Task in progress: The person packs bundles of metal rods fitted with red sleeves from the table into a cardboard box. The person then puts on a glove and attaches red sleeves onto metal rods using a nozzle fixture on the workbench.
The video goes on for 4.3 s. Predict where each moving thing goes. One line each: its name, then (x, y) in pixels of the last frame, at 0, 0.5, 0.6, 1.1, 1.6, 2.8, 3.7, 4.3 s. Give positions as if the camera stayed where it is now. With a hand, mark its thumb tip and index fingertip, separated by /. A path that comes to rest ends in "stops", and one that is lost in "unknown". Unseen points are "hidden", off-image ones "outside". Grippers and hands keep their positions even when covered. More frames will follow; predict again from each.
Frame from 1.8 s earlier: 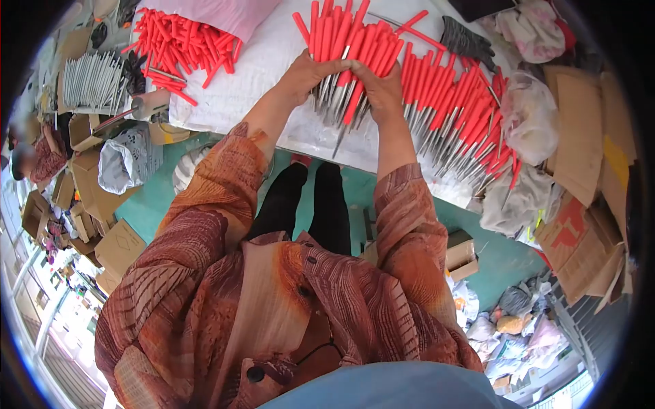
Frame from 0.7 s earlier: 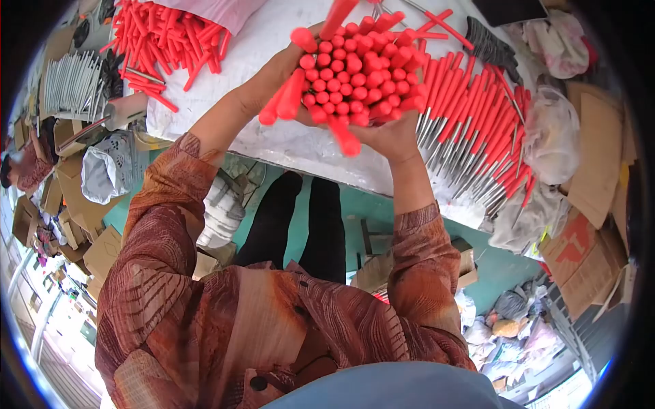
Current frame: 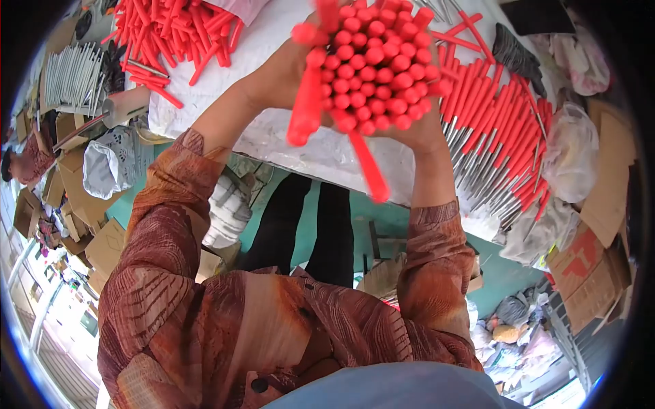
bundle of red-sleeved metal rods: (370, 72) (367, 76) (362, 78) (337, 83) (425, 199) (382, 327) (404, 343) hidden
left hand: (339, 111)/(338, 10) (335, 126)/(331, 18) (337, 122)/(328, 13) (315, 120)/(312, 41) (435, 118)/(435, 92) (374, 323)/(374, 315) (366, 325)/(365, 317) (342, 33)/(321, 24)
right hand: (354, 133)/(413, 33) (350, 128)/(373, 76) (348, 120)/(374, 64) (327, 141)/(374, 43) (452, 149)/(437, 105) (373, 327)/(392, 328) (404, 334)/(419, 336) (519, 165)/(527, 175)

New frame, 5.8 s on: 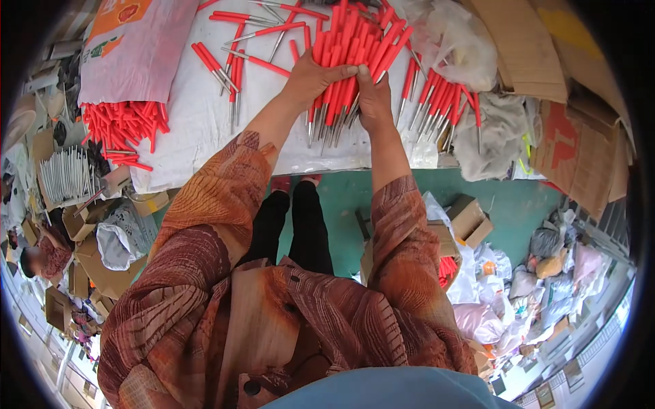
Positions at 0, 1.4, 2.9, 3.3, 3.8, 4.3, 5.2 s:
bundle of red-sleeved metal rods: (344, 72) (337, 86) (397, 133) (422, 247) (430, 282) stops
left hand: (359, 68)/(347, 46) (338, 135)/(335, 48) (447, 155)/(437, 139) (444, 279)/(442, 264) (439, 308)/(434, 299) (462, 272)/(470, 266) (459, 265)/(462, 262)
right hand: (359, 64)/(368, 56) (342, 122)/(373, 56) (428, 158)/(429, 135) (431, 271)/(435, 255) (429, 299)/(431, 286) (418, 293)/(418, 288) (413, 300)/(415, 297)

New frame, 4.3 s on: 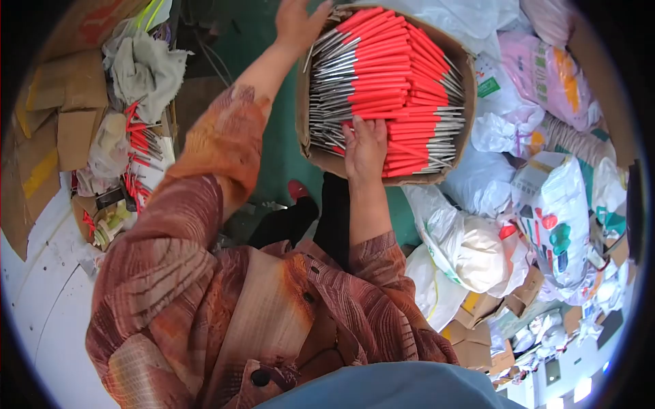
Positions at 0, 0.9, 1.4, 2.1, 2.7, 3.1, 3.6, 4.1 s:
single red-sleeved metal rod: hidden hidden (267, 38) (267, 38) (244, 53) (256, 35) (243, 40) (265, 30)
left hand: (337, 12)/outside (335, 17)/(334, 7) outside (270, 50)/(267, 42) (250, 71)/(247, 75) (261, 53)/(262, 51) (281, 77)/(292, 70) (303, 60)/(313, 57)
right hand: (357, 116)/(372, 104) (371, 132)/(385, 115) (388, 123)/(399, 106) (340, 22)/(342, 15) (338, 21)/(355, 19) (345, 21)/(344, 14) (348, 26)/(352, 22) (352, 40)/(362, 29)

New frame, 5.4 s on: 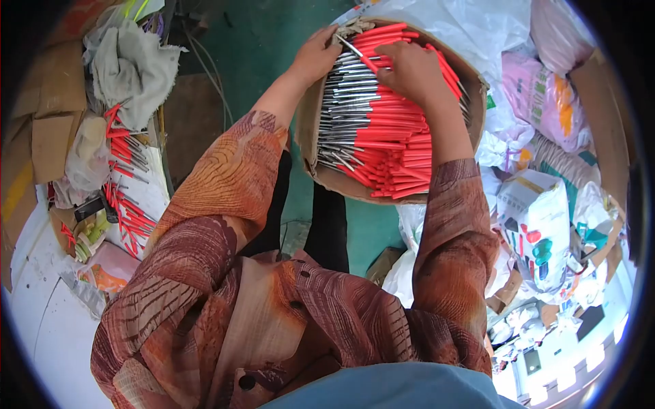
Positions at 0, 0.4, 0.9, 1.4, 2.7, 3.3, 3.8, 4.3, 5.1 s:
bundle of red-sleeved metal rods: hidden hidden hidden hidden hidden (102, 223) (110, 203) (107, 204) (118, 236)
left hand: (336, 44)/(328, 21) (334, 42)/(325, 27) (323, 43)/(327, 30) (338, 37)/(337, 23) (258, 207)/(253, 184) (175, 280)/(175, 279) (140, 253)/(131, 258) (137, 244)/(130, 243) (123, 236)/(124, 237)
right hand: (381, 68)/(378, 55) (376, 59)/(369, 42) (349, 68)/(349, 48) (382, 59)/(405, 49) (355, 90)/(359, 88) (129, 223)/(127, 214) (115, 203)/(103, 192) (109, 201)/(105, 195) (119, 228)/(116, 227)

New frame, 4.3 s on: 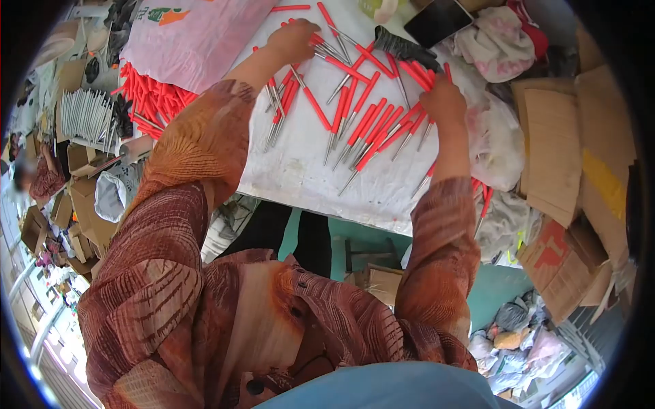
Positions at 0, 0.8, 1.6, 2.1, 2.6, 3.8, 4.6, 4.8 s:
bundle of red-sleeved metal rods: (424, 80) (382, 96) (450, 89) (415, 44) (305, 76) (423, 127) (302, 112) (294, 108)
small handful of red-sleeved rods: (315, 43) (321, 28) (260, 116) (247, 95) (257, 68) (294, 102) hidden hidden
black work glove: (404, 48) (404, 48) (425, 83) (374, 42) (336, 6) stops
left hand: (309, 50)/(313, 30) (334, 22)/(324, 12) (277, 105)/(275, 106) (263, 81)/(259, 80) (276, 63)/(259, 64) (320, 113)/(291, 83) (308, 108)/(300, 94) (302, 115)/(297, 96)
right hand: (427, 92)/(434, 82) (389, 105)/(391, 91) (440, 99)/(449, 86) (385, 45)/(397, 39) (307, 88)/(318, 77) (409, 128)/(425, 138) (307, 93)/(325, 94) (290, 97)/(310, 92)

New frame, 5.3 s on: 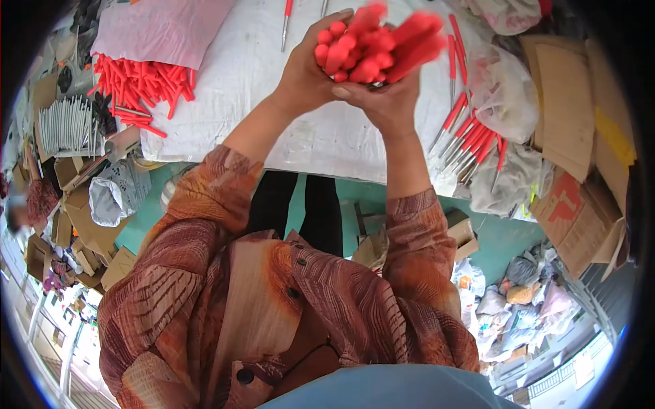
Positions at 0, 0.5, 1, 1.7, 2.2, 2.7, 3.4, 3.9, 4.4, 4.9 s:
bundle of red-sleeved metal rods: (368, 53) (378, 79) (425, 285) (389, 303) (391, 295) (398, 290) stops
left hand: (365, 78)/(345, 24) (347, 82)/(355, 62) (406, 260)/(419, 247) (386, 285)/(396, 286) (398, 268)/(402, 268) (400, 264)/(411, 265) (396, 262)/(410, 266) (396, 264)/(411, 271) (400, 266)/(405, 266) (401, 266)/(408, 271)
right hand: (327, 78)/(378, 31) (332, 103)/(383, 43) (422, 265)/(422, 249) (375, 286)/(375, 280) (377, 277)/(376, 274) (382, 273)/(381, 269) (381, 275)/(379, 270) (381, 273)/(379, 267) (377, 277)/(374, 268) (364, 277)/(361, 271)

